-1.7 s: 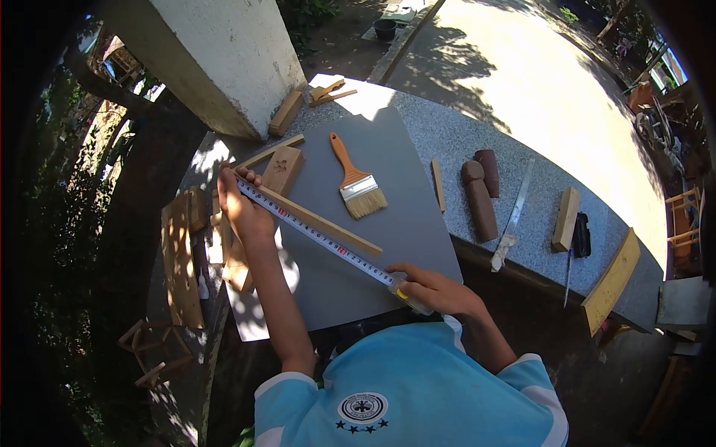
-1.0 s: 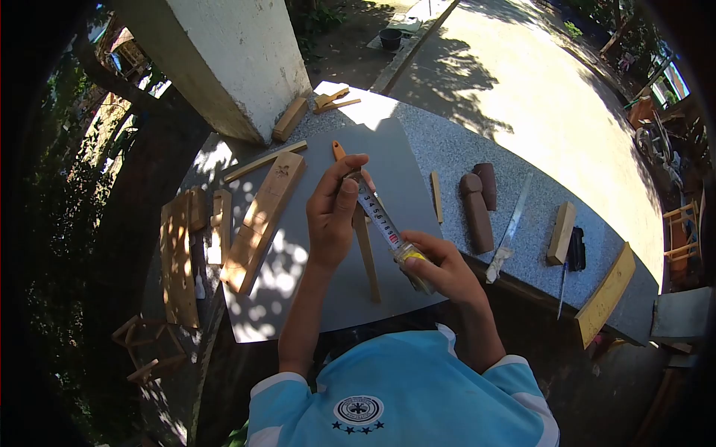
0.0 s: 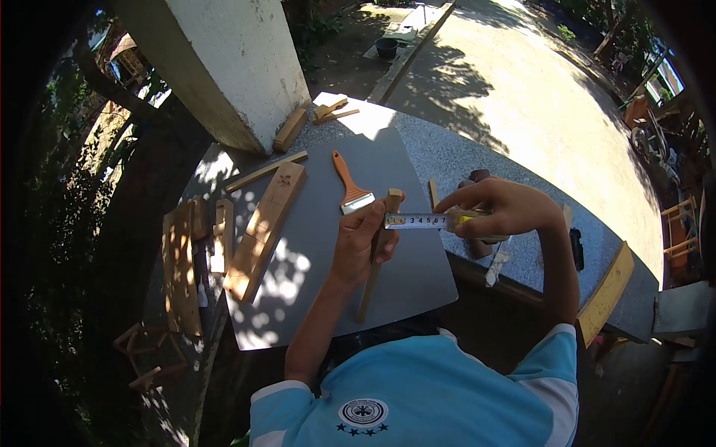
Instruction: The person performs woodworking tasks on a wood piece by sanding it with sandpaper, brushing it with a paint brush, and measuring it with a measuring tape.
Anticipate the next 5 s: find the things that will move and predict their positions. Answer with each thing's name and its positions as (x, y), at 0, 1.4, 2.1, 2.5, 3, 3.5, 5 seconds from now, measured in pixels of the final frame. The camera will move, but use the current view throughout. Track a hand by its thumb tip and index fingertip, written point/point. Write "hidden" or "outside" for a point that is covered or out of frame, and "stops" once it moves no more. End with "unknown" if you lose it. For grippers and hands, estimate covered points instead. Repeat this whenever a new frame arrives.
thin wooden stick: (377, 257) (345, 235) (342, 235) (340, 234) (341, 232) (346, 230) (372, 248)
yellow tape measure: (470, 223) (422, 281) (421, 272) (391, 280) (385, 281) (388, 275) (395, 232)
left hand: (374, 202)/(401, 200) (313, 174)/(336, 167) (312, 175)/(333, 165) (309, 173)/(330, 165) (314, 176)/(332, 165) (330, 184)/(325, 163) (357, 204)/(365, 184)
right hand: (461, 233)/(444, 210) (398, 286)/(397, 281) (399, 275)/(395, 266) (372, 283)/(381, 270) (367, 281)/(374, 275) (374, 275)/(380, 270) (383, 231)/(387, 220)

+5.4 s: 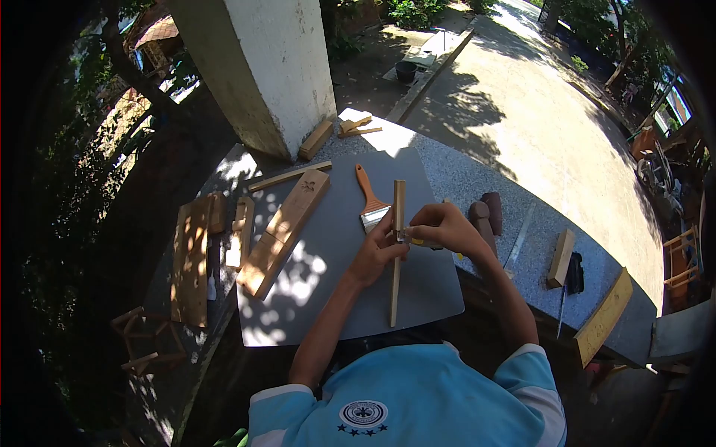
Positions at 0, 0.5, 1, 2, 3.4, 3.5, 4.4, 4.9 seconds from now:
thin wooden stick: (397, 254) (406, 253) (397, 248) (378, 242) (383, 227) (379, 230) (292, 165) (292, 165)
yellow tape measure: (424, 238) (448, 196) (434, 215) (401, 267) (590, 302) (584, 304) (580, 308) (580, 308)
left hand: (406, 242)/(400, 206) (416, 248)/(414, 219) (388, 218)/(406, 211) (370, 205)/(386, 206) (382, 232)/(385, 229) (377, 241)/(378, 233) (320, 150)/(313, 142) (318, 143)/(315, 140)
right hand: (413, 233)/(416, 228) (441, 186)/(443, 185) (425, 207)/(430, 210) (389, 264)/(397, 265) (582, 292)/(596, 298) (580, 294)/(591, 301) (539, 280)/(541, 275) (417, 272)/(417, 255)

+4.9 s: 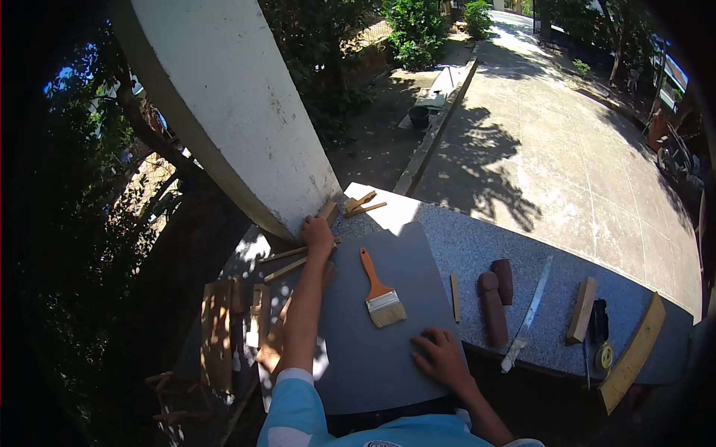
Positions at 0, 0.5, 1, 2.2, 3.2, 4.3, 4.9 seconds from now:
short wooden block: (326, 216) (332, 217) (389, 311) (396, 301) (388, 295) (393, 284) (389, 291)
small brown sandpaper roll: (503, 280) (503, 280) (503, 280) (419, 272) (414, 272) (431, 247) (412, 258)
orange-handled paint brush: (379, 292) (379, 292) (379, 292) (351, 279) (344, 277) stops
left hand: (323, 227)/(320, 223) (326, 229)/(319, 227) (372, 311)/(371, 314) (405, 315)/(392, 280) (406, 314)/(393, 286) (392, 305)/(378, 282) (393, 304)/(378, 286)
right hand: (418, 356)/(417, 340) (421, 352)/(423, 342) (422, 350)/(424, 344) (388, 290)/(386, 277) (388, 301)/(379, 276) (404, 255)/(409, 230) (384, 290)/(381, 265)

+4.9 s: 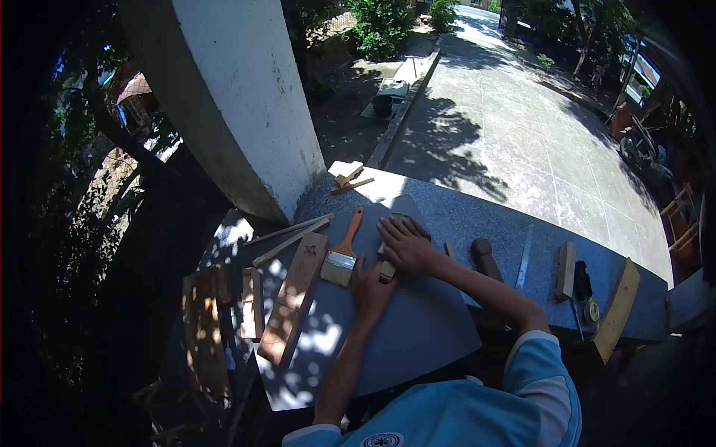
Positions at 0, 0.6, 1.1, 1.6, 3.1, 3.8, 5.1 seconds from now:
short wooden block: (390, 261) (383, 263) (397, 264) (381, 250) (383, 261) (388, 269) (397, 266)
small brown sandpaper roll: (411, 227) (406, 247) (400, 244) (391, 258) (395, 260) (394, 259) (401, 254)
left hand: (396, 274)/(379, 258) (383, 263)/(378, 249) (367, 234)/(380, 233) (370, 243)/(371, 234) (372, 248)/(381, 250) (381, 261)/(381, 259) (389, 258)/(390, 259)
right hand: (388, 259)/(382, 235) (385, 252)/(377, 235) (404, 233)/(388, 226) (387, 249)/(385, 226) (394, 246)/(386, 235) (390, 257)/(378, 243) (399, 246)/(387, 236)

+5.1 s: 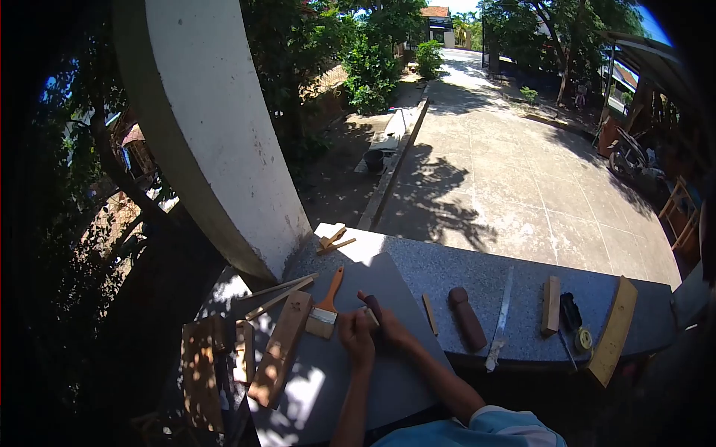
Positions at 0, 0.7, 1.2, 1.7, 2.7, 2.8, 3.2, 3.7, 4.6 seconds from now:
short wooden block: (368, 320) (364, 317) (355, 327) (361, 330) (364, 332) (350, 334) (355, 332) (351, 331) (366, 337)
small brown sandpaper roll: (374, 308) (376, 313) (372, 330) (371, 323) (372, 321) (365, 333) (372, 328) (362, 323) (370, 324)
left hand: (360, 313)/(362, 314) (353, 306)/(364, 309) (334, 311)/(351, 319) (342, 312)/(356, 321) (348, 316)/(361, 320) (344, 316)/(352, 317) (332, 317)/(344, 314) (328, 317)/(348, 322) (347, 325)/(361, 331)
right hand: (370, 302)/(362, 293) (374, 308)/(361, 293) (365, 324)/(356, 308) (366, 313)/(354, 297) (361, 322)/(355, 306) (358, 325)/(348, 306) (359, 319)/(346, 310) (355, 320)/(347, 303) (364, 316)/(352, 309)

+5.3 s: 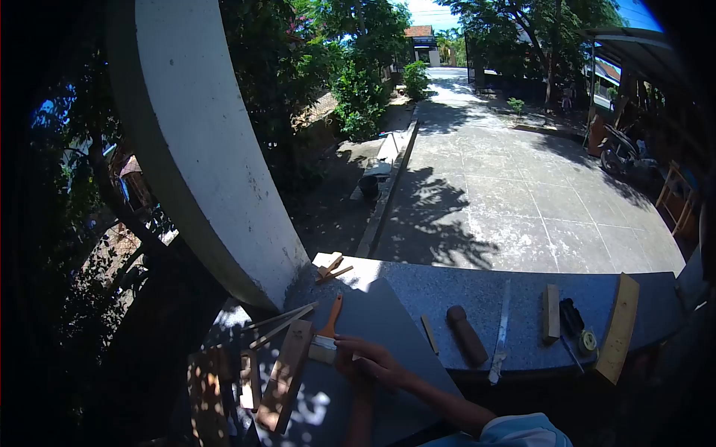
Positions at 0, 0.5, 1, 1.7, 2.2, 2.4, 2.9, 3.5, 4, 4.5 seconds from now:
small brown sandpaper roll: (362, 358) (364, 351) (375, 347) (360, 362) (363, 353) (374, 347) (370, 350) (367, 344) (367, 345) (359, 348)
left hand: (353, 342)/(355, 342) (340, 342)/(352, 347) (338, 343)/(353, 345) (341, 342)/(352, 350) (339, 340)/(350, 346) (346, 343)/(356, 352) (341, 350)/(353, 357) (343, 339)/(349, 350) (331, 346)/(346, 353) (329, 338)/(342, 345)
right hand: (360, 350)/(344, 333) (355, 339)/(349, 327) (359, 342)/(353, 333) (353, 357)/(343, 335) (352, 353)/(343, 330) (362, 342)/(356, 326) (363, 341)/(355, 332) (354, 336)/(350, 319) (355, 341)/(344, 323) (347, 346)/(339, 320)

